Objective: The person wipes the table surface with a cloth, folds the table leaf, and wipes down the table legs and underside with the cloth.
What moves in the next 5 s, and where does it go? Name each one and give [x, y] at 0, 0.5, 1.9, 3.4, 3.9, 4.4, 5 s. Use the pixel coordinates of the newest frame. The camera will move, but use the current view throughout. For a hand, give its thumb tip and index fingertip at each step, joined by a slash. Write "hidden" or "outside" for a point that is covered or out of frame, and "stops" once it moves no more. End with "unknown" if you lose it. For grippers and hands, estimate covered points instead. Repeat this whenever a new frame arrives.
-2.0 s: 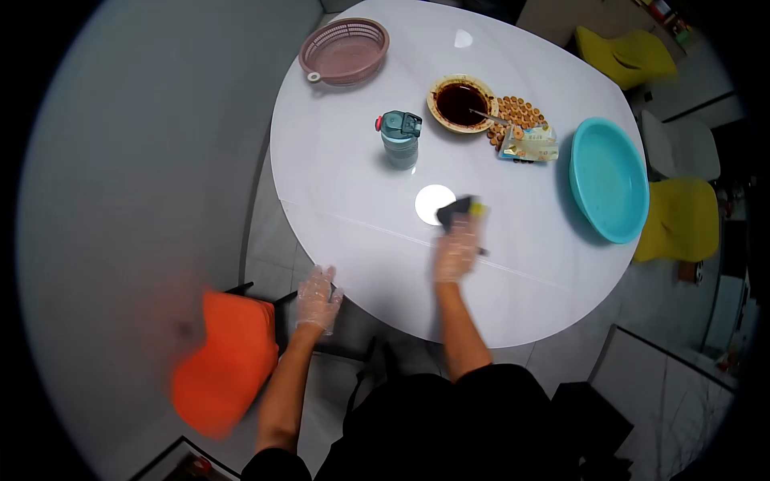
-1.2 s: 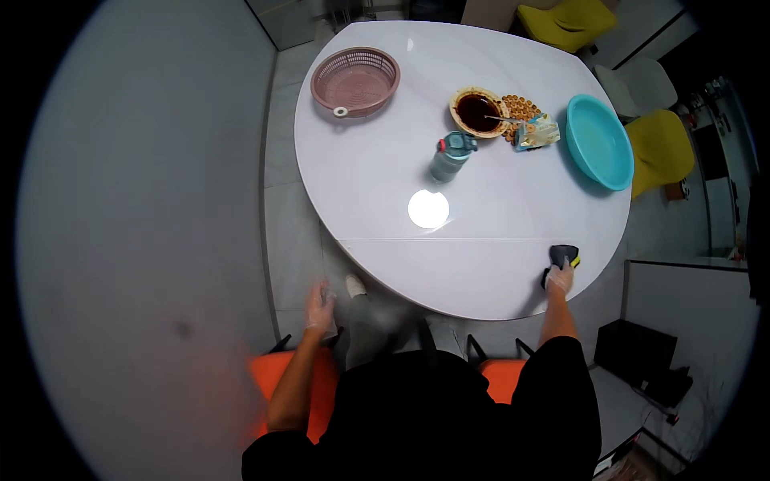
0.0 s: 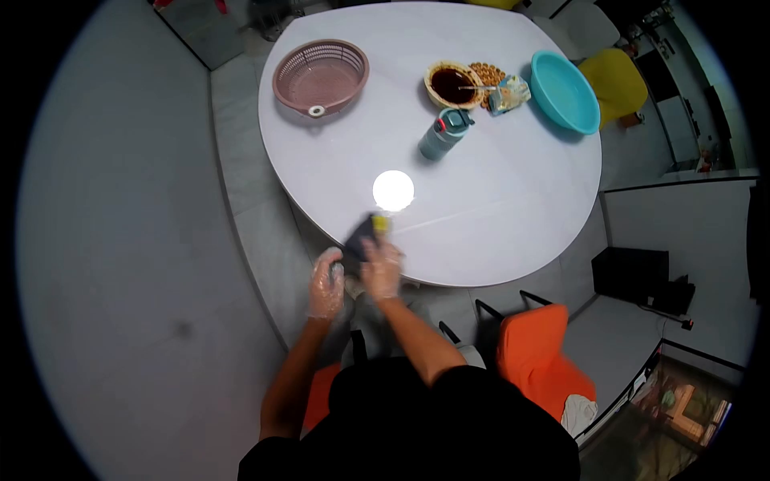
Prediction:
gray and yellow cloth: [367, 239] [495, 259] [548, 170] [326, 203] [441, 204] [374, 215] [463, 253]
left hand: [339, 268]/[337, 254] [387, 261]/[383, 232] [399, 239]/[394, 210] [266, 245]/[270, 232] [266, 256]/[265, 242] [303, 146]/[286, 134] [295, 93]/[300, 107]
right hand: [371, 264]/[367, 240] [494, 283]/[498, 258] [538, 179]/[550, 169] [334, 231]/[328, 200] [420, 210]/[443, 204] [375, 245]/[377, 216] [444, 250]/[467, 253]

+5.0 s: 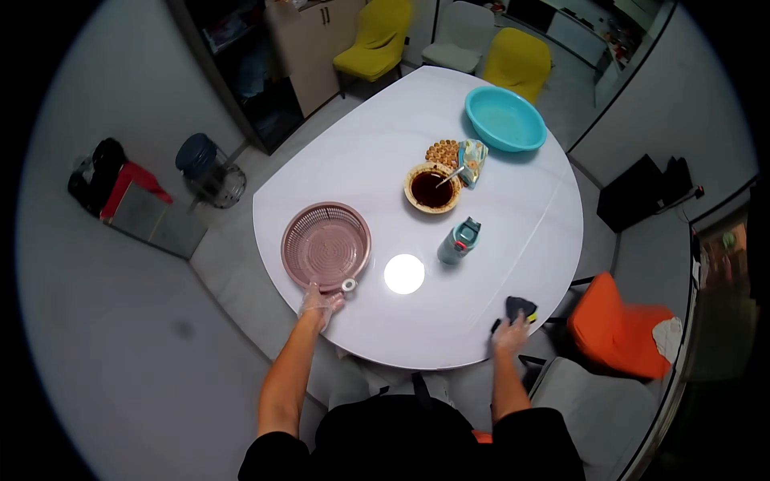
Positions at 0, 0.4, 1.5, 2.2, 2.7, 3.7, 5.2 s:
gray and yellow cloth: [519, 313] [360, 306] [415, 289] [371, 281] [274, 233] [327, 293] [303, 170]
pink plastic colander: [326, 247] [351, 206] [372, 154] stops
left hand: [313, 275]/[321, 281] [325, 231]/[332, 236] [257, 233]/[259, 206] [256, 224]/[262, 192] [253, 223]/[262, 195] [247, 199]/[257, 188] [337, 126]/[343, 144]
right hand: [504, 321]/[521, 311] [348, 327]/[360, 303] [398, 289]/[419, 291] [355, 295]/[371, 279] [264, 247]/[272, 233] [313, 290]/[330, 296] [291, 166]/[312, 173]

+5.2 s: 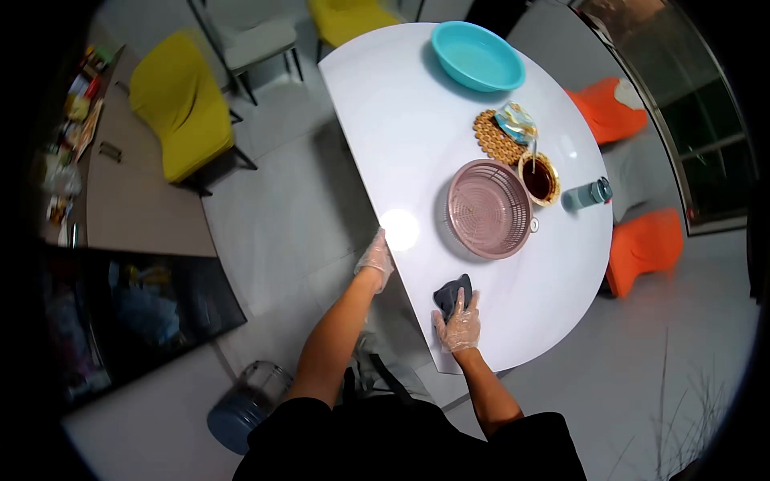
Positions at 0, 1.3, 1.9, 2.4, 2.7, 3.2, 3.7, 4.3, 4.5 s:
gray and yellow cloth: [452, 298] [433, 288] [435, 288] [434, 287] [434, 288] [433, 290] [434, 290] [434, 290] [435, 297]
white curved table leaf: hidden [354, 197] hidden hidden hidden [354, 225] [325, 238] stops
left hand: [380, 226]/[393, 230] [335, 179]/[356, 203] [355, 159]/[382, 173] [369, 167]/[388, 172] [371, 174]/[389, 180] [332, 189]/[351, 199] [299, 214]/[307, 215] [291, 202]/[308, 202] [292, 206]/[306, 206]
right hand: [434, 313]/[464, 288] [396, 300]/[445, 291] [400, 299]/[450, 289] [398, 298]/[449, 290] [399, 298]/[450, 290] [408, 289]/[449, 290] [414, 292]/[449, 289] [415, 297]/[447, 290] [430, 310]/[451, 290]

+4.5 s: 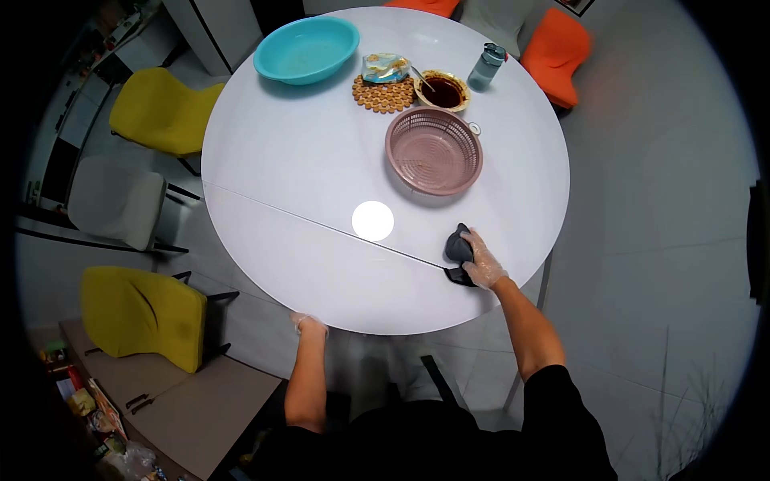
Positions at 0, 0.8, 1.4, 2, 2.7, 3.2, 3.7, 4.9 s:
gray and yellow cloth: [460, 250] [530, 249] [527, 242] [470, 239] [284, 201] [473, 292] [269, 157] [204, 197]
left hand: [296, 296]/[305, 284] [298, 304]/[308, 292] [288, 308]/[291, 307] [259, 278]/[245, 258] [233, 277]/[240, 261] [238, 280]/[245, 262] [232, 273]/[242, 265] [199, 198]/[208, 178]
right hand: [466, 262]/[464, 234] [533, 249]/[538, 238] [520, 249]/[535, 235] [461, 239]/[481, 240] [285, 206]/[294, 197] [467, 297]/[487, 294] [266, 163]/[275, 154] [197, 220]/[199, 196]

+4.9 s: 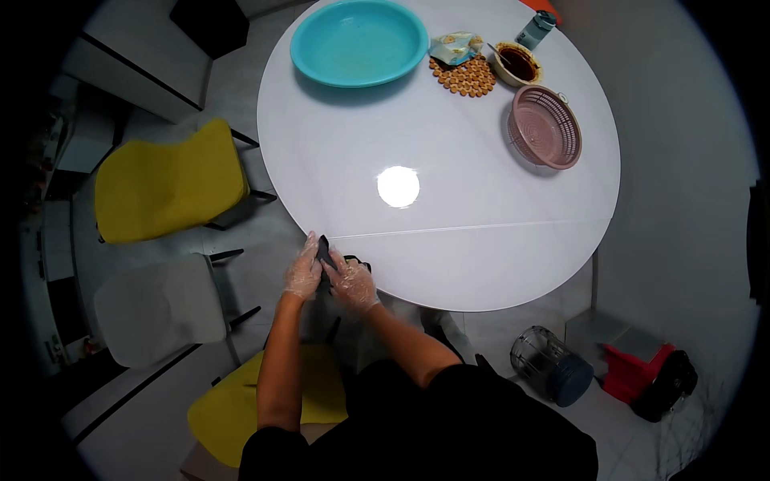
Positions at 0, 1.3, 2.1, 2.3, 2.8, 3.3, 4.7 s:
gray and yellow cloth: [331, 259] [398, 277] [503, 283] [465, 287] [546, 258] [598, 236] [550, 227]
left hand: [317, 262]/[313, 234] [355, 271]/[335, 240] [372, 279]/[365, 246] [426, 268]/[433, 245] [540, 247]/[544, 230] [595, 239]/[588, 226] [529, 273]/[501, 219]
right hand: [337, 287]/[327, 260] [402, 305]/[404, 271] [493, 298]/[513, 278] [460, 308]/[475, 282] [472, 315]/[474, 295] [596, 253]/[603, 236] [543, 253]/[545, 230]

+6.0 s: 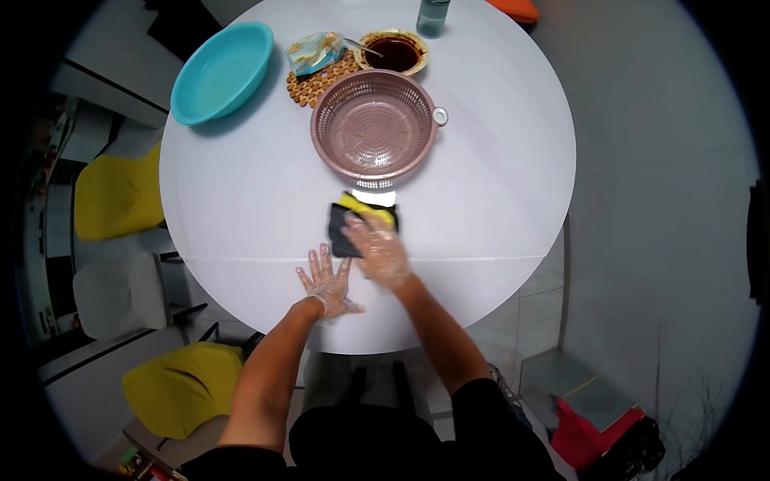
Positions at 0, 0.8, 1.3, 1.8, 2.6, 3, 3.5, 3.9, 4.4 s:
gray and yellow cloth: [361, 226] [377, 220] [239, 260] [356, 308] [412, 338] [445, 316] [265, 198] [173, 206] [325, 270]
left hand: [364, 312]/[343, 255] [264, 315]/[261, 280] [236, 338]/[234, 329] [239, 366]/[237, 357] [247, 341]/[242, 316] [200, 326]/[200, 307] [168, 292]/[173, 288] [167, 242]/[174, 234] [167, 244]/[172, 230]
right hand: [363, 255]/[348, 228] [362, 227]/[379, 215] [244, 285]/[233, 265] [336, 312]/[353, 305] [401, 353]/[411, 335] [436, 315]/[458, 309] [256, 209]/[266, 189] [175, 233]/[166, 207] [312, 278]/[336, 263]

